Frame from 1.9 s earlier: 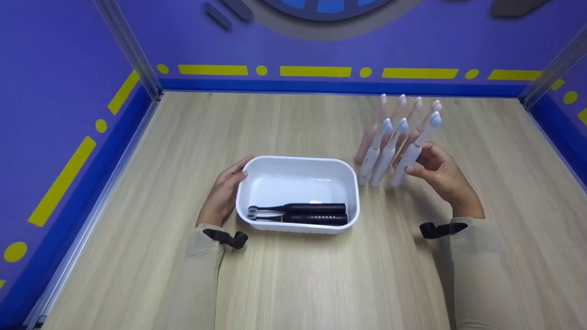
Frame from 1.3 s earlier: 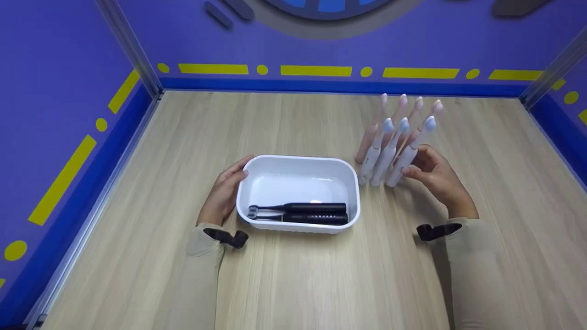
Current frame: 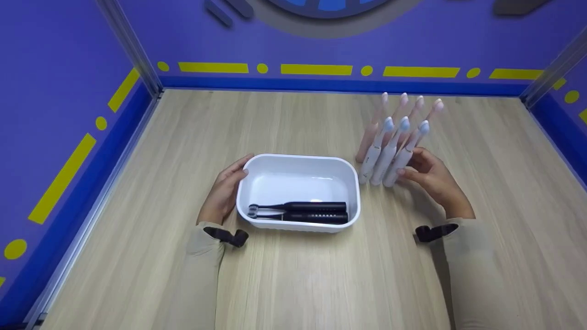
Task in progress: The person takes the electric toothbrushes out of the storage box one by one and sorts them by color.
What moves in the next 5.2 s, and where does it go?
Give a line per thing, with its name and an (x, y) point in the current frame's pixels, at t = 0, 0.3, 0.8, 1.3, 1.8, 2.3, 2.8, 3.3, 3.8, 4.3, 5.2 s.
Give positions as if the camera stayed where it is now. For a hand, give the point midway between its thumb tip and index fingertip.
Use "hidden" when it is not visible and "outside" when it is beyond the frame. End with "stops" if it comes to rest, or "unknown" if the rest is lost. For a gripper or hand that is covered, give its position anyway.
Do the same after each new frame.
right hand: (400, 165) (402, 165) (405, 163) (412, 159) (419, 155) (424, 159) (420, 159) (408, 166) (392, 171) (375, 173) (345, 178)

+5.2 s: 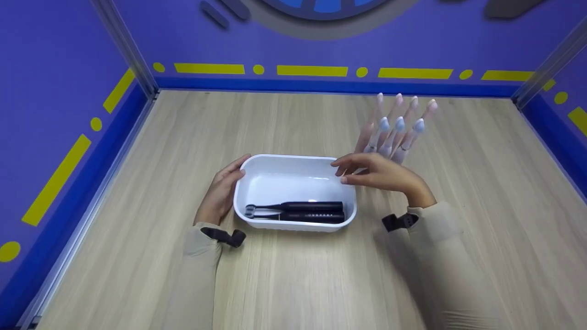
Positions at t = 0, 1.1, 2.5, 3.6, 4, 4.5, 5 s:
right hand: (341, 178) (312, 187) (301, 209) stops

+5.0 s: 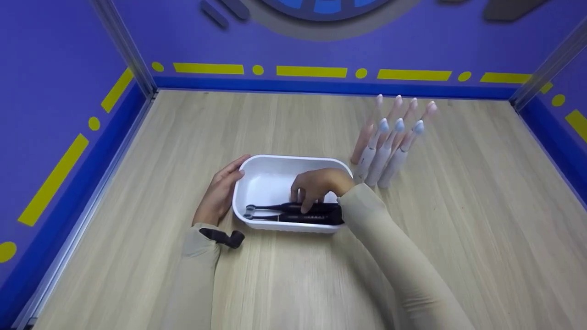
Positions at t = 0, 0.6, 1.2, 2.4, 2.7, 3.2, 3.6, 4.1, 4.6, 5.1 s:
black electric toothbrush: (295, 208) (295, 208) (295, 208) (292, 193) (293, 189) (296, 179) (303, 173) (319, 166) (337, 161) (357, 154)
right hand: (302, 212) (302, 212) (301, 212) (300, 199) (302, 195) (304, 186) (312, 181) (327, 175) (345, 172) (361, 166)

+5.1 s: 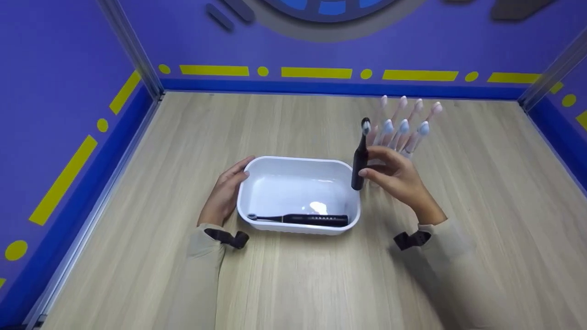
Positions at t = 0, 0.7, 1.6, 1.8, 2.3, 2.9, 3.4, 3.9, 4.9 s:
black electric toothbrush: (361, 155) (379, 160) (376, 171) stops
right hand: (366, 167) (381, 173) (377, 182) (376, 183) (376, 185) (376, 185) (379, 182) (385, 178) (401, 174)

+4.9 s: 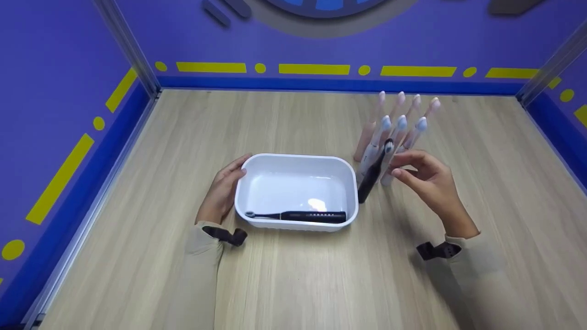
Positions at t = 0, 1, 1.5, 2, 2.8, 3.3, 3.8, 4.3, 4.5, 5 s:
right hand: (399, 170) (368, 186) (342, 192) (321, 198) (306, 206) (302, 206) (297, 209) (298, 213) (297, 215) (299, 220)

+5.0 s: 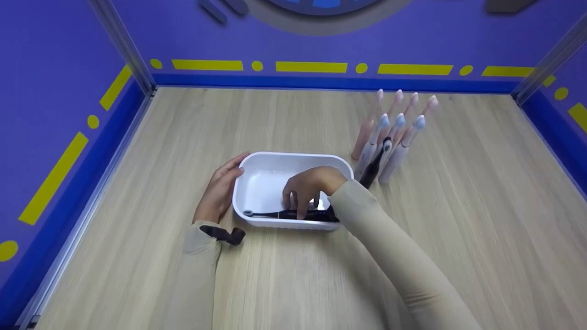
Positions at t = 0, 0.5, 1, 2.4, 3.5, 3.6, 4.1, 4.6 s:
black electric toothbrush with gold ring: (294, 214) (294, 215) (295, 214) (293, 199) (296, 186) (297, 184) (310, 181) (329, 179)
right hand: (297, 219) (300, 219) (300, 220) (299, 206) (301, 195) (302, 194) (316, 190) (332, 188)

